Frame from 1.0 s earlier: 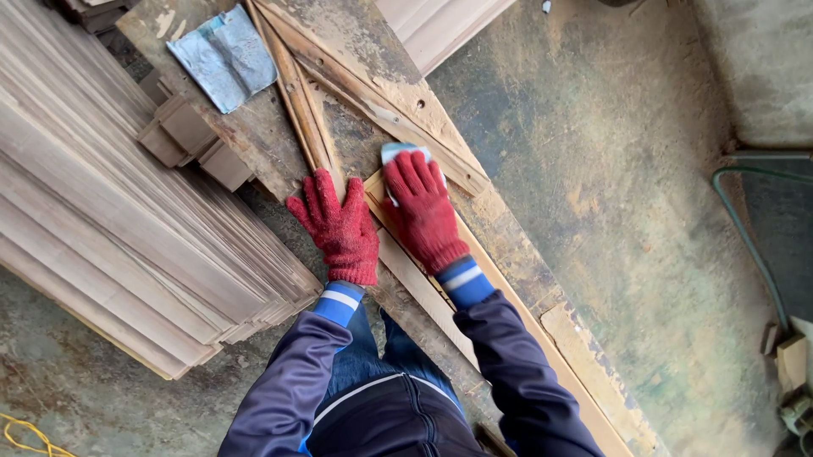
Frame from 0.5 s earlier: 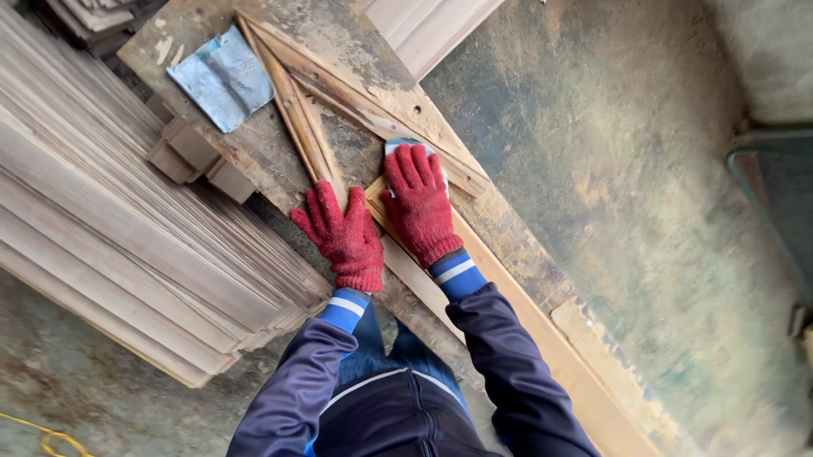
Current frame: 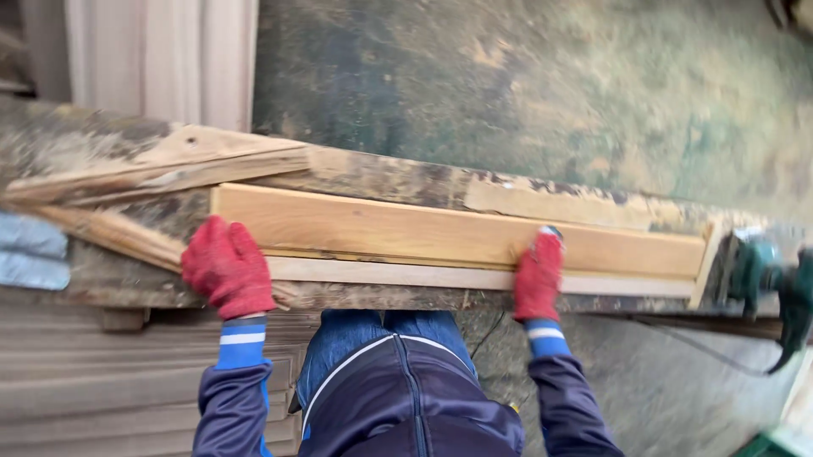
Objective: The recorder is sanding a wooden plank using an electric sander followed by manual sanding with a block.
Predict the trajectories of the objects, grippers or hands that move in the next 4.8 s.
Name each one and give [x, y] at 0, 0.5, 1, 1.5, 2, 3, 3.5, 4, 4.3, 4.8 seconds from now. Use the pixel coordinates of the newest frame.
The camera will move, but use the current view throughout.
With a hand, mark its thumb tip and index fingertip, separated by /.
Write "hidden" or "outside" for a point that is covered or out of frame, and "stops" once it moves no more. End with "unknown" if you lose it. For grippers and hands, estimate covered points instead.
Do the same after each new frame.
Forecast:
long yellowish wooden plank: [457, 236] [532, 242] [545, 265] [523, 260] [537, 255] [543, 276] [542, 285] [523, 283] [528, 286] [514, 289]
blue-white sanding block: [549, 237] [501, 232] [489, 260] [422, 240] [418, 252] [440, 250] [573, 263] [518, 254] [415, 260] [401, 257]
left hand: [243, 227]/[223, 216] [217, 182]/[200, 218] [224, 251]/[195, 256] [285, 232]/[242, 218] [305, 240]/[272, 215] [298, 233]/[262, 211] [295, 236]/[258, 214] [297, 236]/[257, 214] [301, 236]/[265, 212] [302, 234]/[267, 210]
right hand: [517, 254]/[528, 233] [479, 261]/[487, 231] [475, 293]/[477, 261] [412, 274]/[411, 245] [413, 286]/[412, 254] [423, 276]/[432, 249] [534, 273]/[553, 254] [490, 273]/[498, 250] [402, 285]/[405, 256] [386, 281]/[390, 250]

